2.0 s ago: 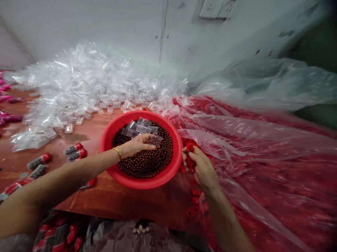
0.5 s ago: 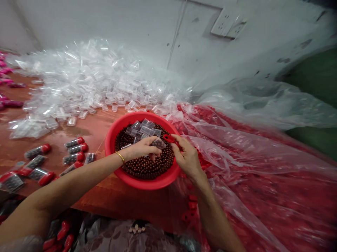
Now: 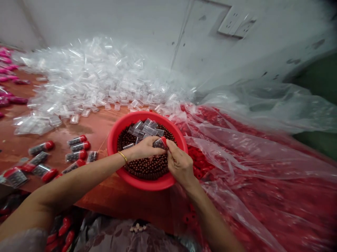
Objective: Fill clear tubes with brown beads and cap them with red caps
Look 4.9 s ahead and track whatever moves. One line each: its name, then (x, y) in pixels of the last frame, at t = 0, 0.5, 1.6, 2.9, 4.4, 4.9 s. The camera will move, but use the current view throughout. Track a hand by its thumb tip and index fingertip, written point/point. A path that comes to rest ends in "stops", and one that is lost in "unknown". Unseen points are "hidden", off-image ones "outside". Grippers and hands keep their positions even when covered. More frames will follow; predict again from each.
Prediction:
clear plastic tube: (158, 143) (161, 159) (82, 155) hidden (74, 158) (74, 158)
red cap: (164, 142) (167, 159) (88, 153) hidden (85, 156) (85, 156)
red cap: hidden hidden hidden hidden (168, 148) (169, 139)
left hand: (168, 152)/(165, 147) (164, 168)/(159, 164) (88, 157)/(89, 150) (160, 154)/(156, 156) (164, 156)/(163, 151) (165, 152)/(162, 146)
right hand: (170, 151)/(165, 139) (177, 142)/(166, 138) (187, 167)/(186, 166) (190, 167)/(185, 162) (161, 152)/(165, 151) (171, 141)/(166, 144)

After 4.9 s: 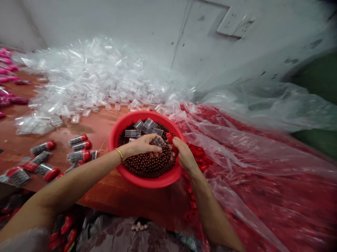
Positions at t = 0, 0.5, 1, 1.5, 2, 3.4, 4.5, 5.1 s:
clear plastic tube: (158, 142) (156, 141) (159, 147) (157, 157) (76, 155) hidden hidden (76, 156)
red cap: (170, 138) (163, 139) (165, 147) (161, 157) (84, 152) hidden hidden (86, 157)
red cap: hidden hidden hidden hidden hidden hidden (197, 168) (177, 149)
left hand: (165, 150)/(163, 145) (163, 146)/(161, 143) (168, 159)/(162, 156) (158, 162)/(155, 158) (91, 156)/(86, 156) (143, 144)/(139, 144) (163, 141)/(164, 139) (164, 144)/(162, 137)
right hand: (171, 139)/(167, 143) (166, 147)/(163, 132) (178, 137)/(166, 138) (161, 133)/(152, 127) (183, 174)/(182, 171) (182, 176)/(178, 170) (201, 174)/(195, 173) (183, 151)/(187, 151)

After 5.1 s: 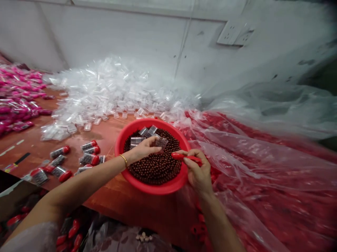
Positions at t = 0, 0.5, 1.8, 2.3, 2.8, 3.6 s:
clear plastic tube: (161, 142) (161, 145) (157, 144) (160, 152) (139, 154) (102, 158)
red cap: (177, 155) (174, 145) (163, 140) (165, 148) (143, 150) (105, 153)
left hand: (165, 150)/(164, 143) (160, 150)/(163, 150) (162, 153)/(163, 146) (162, 161)/(164, 156) (164, 177)/(160, 168) (114, 161)/(110, 159)
right hand: (184, 157)/(187, 157) (166, 150)/(163, 143) (167, 146)/(161, 134) (169, 153)/(163, 145) (161, 147)/(156, 137) (190, 183)/(188, 180)

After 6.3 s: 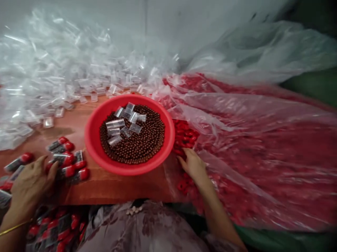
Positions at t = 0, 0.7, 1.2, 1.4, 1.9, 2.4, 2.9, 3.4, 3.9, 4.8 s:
clear plastic tube: hidden hidden (131, 143) (146, 136) (147, 125) (137, 128) (133, 129) (136, 133) (136, 129) (137, 133)
red cap: hidden hidden hidden (181, 147) (197, 145) (148, 123) (150, 122) (143, 122) (141, 120) (141, 129)
right hand: (179, 155)/(181, 149) (180, 156)/(180, 151) (180, 156)/(175, 152) (183, 154)/(180, 149) (187, 147)/(187, 145) (151, 124)/(156, 122) (144, 128)/(141, 118) (138, 128)/(137, 127) (141, 121)/(139, 121) (141, 122)/(136, 126)

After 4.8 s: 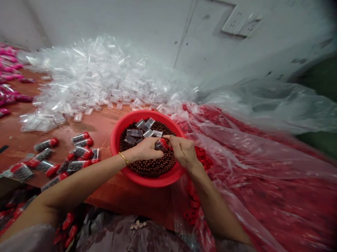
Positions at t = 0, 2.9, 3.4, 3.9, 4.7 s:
clear plastic tube: (159, 146) hidden hidden hidden (92, 157)
red cap: (165, 143) hidden hidden hidden (102, 157)
clear plastic tube: hidden (141, 166) (152, 155) (164, 142) (159, 143)
red cap: hidden hidden hidden (206, 163) (166, 140)
left hand: (161, 154)/(161, 152) (146, 163)/(144, 161) unknown

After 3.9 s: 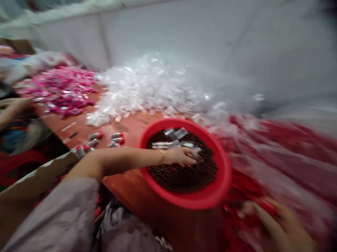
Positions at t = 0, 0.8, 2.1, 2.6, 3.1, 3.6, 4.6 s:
clear plastic tube: (197, 158) (189, 157) (189, 175) (176, 161) (121, 144) hidden hidden
red cap: (267, 208) (198, 156) (195, 177) (186, 160) (125, 144) hidden hidden
clear plastic tube: hidden hidden hidden hidden hidden (168, 146) (166, 154)
left hand: (199, 166)/(203, 165) (197, 168)/(195, 163) (187, 181)/(189, 176) (188, 171)/(184, 165) (128, 145)/(130, 139) (162, 149)/(163, 145) (168, 170)/(164, 169)
right hand: (248, 207)/(236, 196) (200, 159)/(193, 146) (201, 148)/(186, 141) (251, 162)/(218, 156) (237, 203)/(229, 195) (240, 198)/(239, 193) (209, 140)/(205, 140)

